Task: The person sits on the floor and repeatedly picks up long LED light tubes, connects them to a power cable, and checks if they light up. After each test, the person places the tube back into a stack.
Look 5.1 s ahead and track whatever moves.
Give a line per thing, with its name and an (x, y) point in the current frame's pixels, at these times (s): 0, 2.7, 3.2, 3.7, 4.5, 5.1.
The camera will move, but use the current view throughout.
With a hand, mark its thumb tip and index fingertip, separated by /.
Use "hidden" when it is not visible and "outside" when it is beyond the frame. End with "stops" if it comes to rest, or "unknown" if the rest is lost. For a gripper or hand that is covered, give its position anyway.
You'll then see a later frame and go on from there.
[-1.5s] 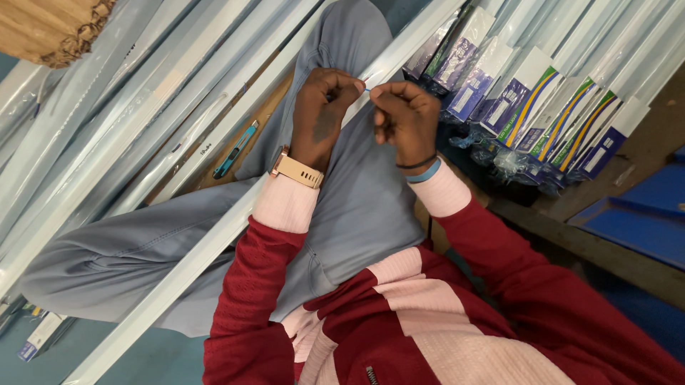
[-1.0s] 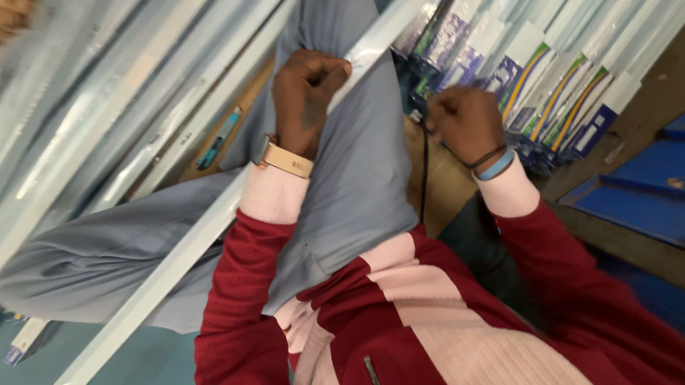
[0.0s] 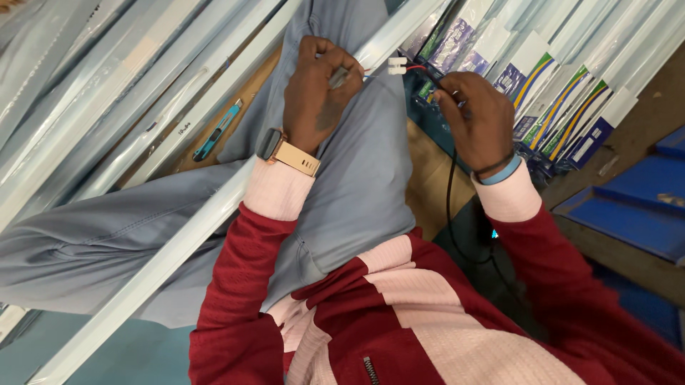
long white LED tube in plastic sleeve: (319, 105) (318, 106) (339, 108) outside outside outside
black power cable with white connector: (444, 91) (461, 140) (438, 179) (446, 196) (459, 223) (459, 223)
left hand: (359, 74)/(354, 71) (367, 58)/(354, 53) (329, 146)/(315, 104) (464, 170)/(483, 0) (517, 172)/(506, 141) (256, 108)/(242, 83)
right hand: (438, 93)/(444, 84) (462, 133)/(460, 131) (413, 169)/(408, 168) (528, 20)/(455, 42) outside outside

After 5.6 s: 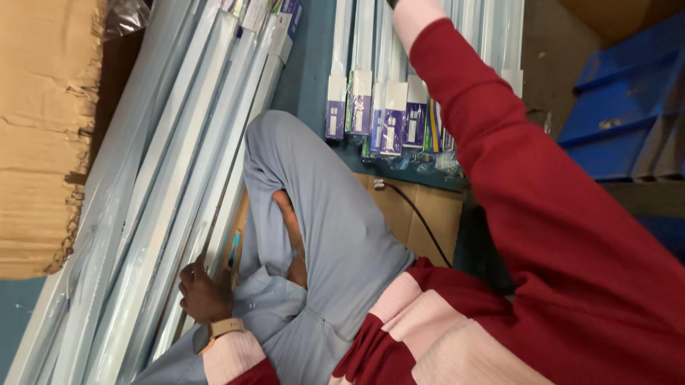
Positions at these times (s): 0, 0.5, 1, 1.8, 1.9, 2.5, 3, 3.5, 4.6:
long white LED tube in plastic sleeve: (203, 262) (196, 253) (159, 219) (202, 330) (212, 321) (239, 275) (242, 265) (247, 262) (242, 275)
black power cable with white connector: (415, 211) (415, 211) (415, 211) (415, 211) (415, 211) (415, 211) (415, 211) (415, 211) (387, 213)
left hand: (230, 270)/(203, 258) (207, 264)/(189, 248) (171, 213)/(157, 181) (248, 322)/(227, 307) (251, 329)/(226, 313) (267, 246)/(264, 239) (267, 243)/(264, 236) (276, 244)/(272, 235) (275, 243)/(271, 236)
right hand: (383, 24)/(392, 18) (294, 164)/(289, 156) (158, 174)/(161, 172) (262, 175)/(249, 170) (266, 189)/(266, 189) (280, 231)/(280, 232) (280, 238)/(278, 235) (288, 234)/(289, 232) (387, 211)/(388, 203)

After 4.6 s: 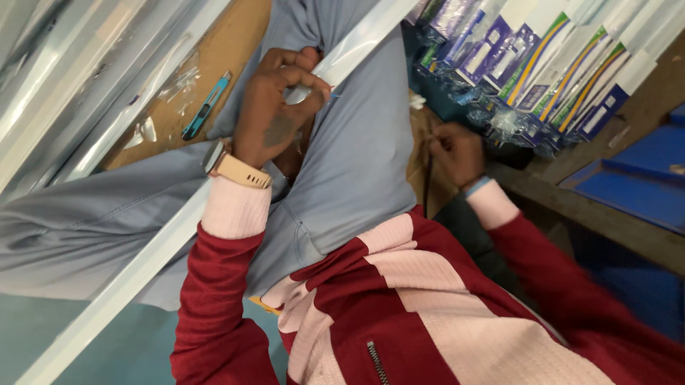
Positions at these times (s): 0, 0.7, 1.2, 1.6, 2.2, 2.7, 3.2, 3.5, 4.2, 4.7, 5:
black power cable with white connector: (430, 139) (400, 116) (403, 114) (402, 115) (399, 116) (399, 119) (401, 122) (396, 122) (427, 127) (474, 151) (477, 141)
left hand: (325, 95)/(325, 84) (323, 96)/(320, 86) (321, 98)/(322, 88) (323, 99)/(322, 89) (324, 100)/(324, 90) (326, 103)/(323, 99) (330, 105)/(325, 99) (328, 107)/(325, 100) (333, 108)/(331, 94) stops
right hand: (430, 138)/(435, 131) (395, 118)/(399, 108) (396, 118)/(401, 108) (394, 118)/(399, 110) (392, 118)/(396, 109) (391, 119)/(399, 112) (392, 122)/(400, 114) (389, 122)/(396, 114) (418, 124)/(429, 117) (467, 142)/(496, 145) (472, 132)/(495, 137)

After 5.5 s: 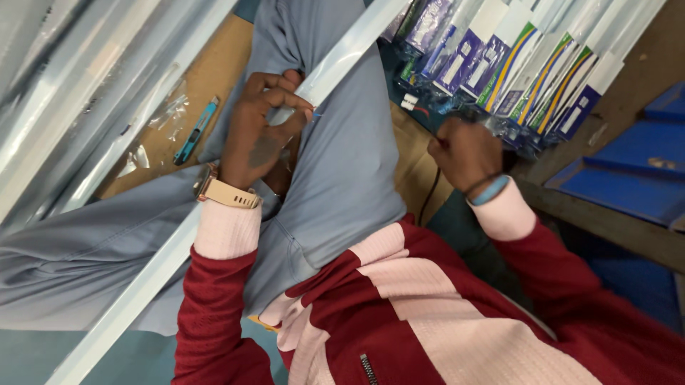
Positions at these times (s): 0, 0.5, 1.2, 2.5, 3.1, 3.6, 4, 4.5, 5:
long white LED tube in plastic sleeve: (284, 118) (288, 119) outside outside outside outside outside outside hidden
long white LED tube in plastic sleeve: hidden hidden (130, 20) (130, 20) (130, 20) (78, 124) (212, 141) (272, 154) (259, 169)
black power cable with white connector: (442, 144) (419, 147) (438, 154) stops
left hand: (307, 116)/(308, 106) (309, 124)/(310, 113) (299, 214)/(275, 144) (308, 156)/(298, 132) (168, 131)/(134, 99) (118, 133)/(75, 103) (206, 157)/(198, 130) (293, 175)/(254, 144) (256, 201)/(229, 198)
right hand: (430, 140)/(440, 138) (405, 141)/(403, 137) outside outside unknown

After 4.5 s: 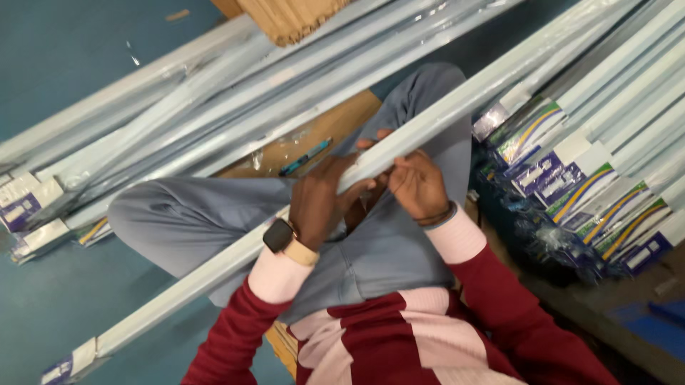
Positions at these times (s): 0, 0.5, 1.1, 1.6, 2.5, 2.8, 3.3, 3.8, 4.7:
long white LED tube in plastic sleeve: (359, 173) (340, 185) (321, 193) (339, 166) (342, 168) (342, 166) (341, 171) (337, 169) (334, 168)
black power cable with white connector: (483, 233) (483, 233) (483, 233) (483, 233) (483, 233) (483, 233) (483, 233) (479, 225) (410, 180)
left hand: (373, 186)/(356, 156) (334, 199)/(317, 189) (298, 201)/(297, 192) (340, 155)/(338, 150) (347, 167)/(348, 166) (346, 163)/(344, 164) (343, 167)/(341, 164) (347, 165)/(343, 164) (343, 170)/(338, 171)
right hand: (400, 158)/(381, 134) (420, 132)/(413, 128) (416, 131)/(408, 135) (388, 152)/(383, 159) (380, 147)/(374, 153) (371, 148)/(369, 149) (442, 152)/(433, 164) (479, 226)/(485, 227) (411, 186)/(417, 178)

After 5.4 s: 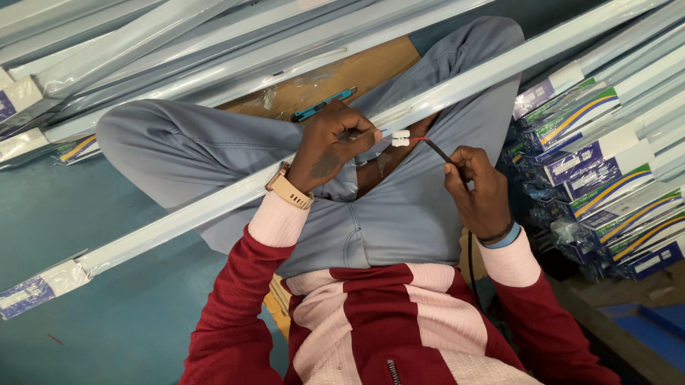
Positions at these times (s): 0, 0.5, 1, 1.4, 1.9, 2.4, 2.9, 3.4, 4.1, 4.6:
long white LED tube in plastic sleeve: (359, 132) (359, 131) (359, 133) (360, 132) (376, 133) (384, 145) (384, 132) (392, 129) (359, 135) (524, 174)
black power cable with white connector: (449, 163) (450, 163) (450, 164) (449, 164) (461, 168) (476, 183) (477, 187) (480, 184) (491, 228) (591, 259)
left hand: (379, 137)/(371, 138) (380, 138)/(372, 139) (381, 141)/(374, 140) (381, 142)/(373, 142) (385, 146)/(380, 141) (375, 148)/(376, 146) (359, 147)/(362, 146) (373, 140)/(375, 140) (362, 165)/(349, 123) (442, 230)/(445, 133)
right hand: (446, 165)/(455, 158) (447, 166)/(455, 158) (445, 166)/(452, 160) (444, 166)/(453, 161) (452, 165)/(462, 158) (445, 187)/(459, 181) (444, 187)/(459, 183) (468, 190)/(475, 182) (490, 228)/(500, 232) (528, 188)/(503, 160)

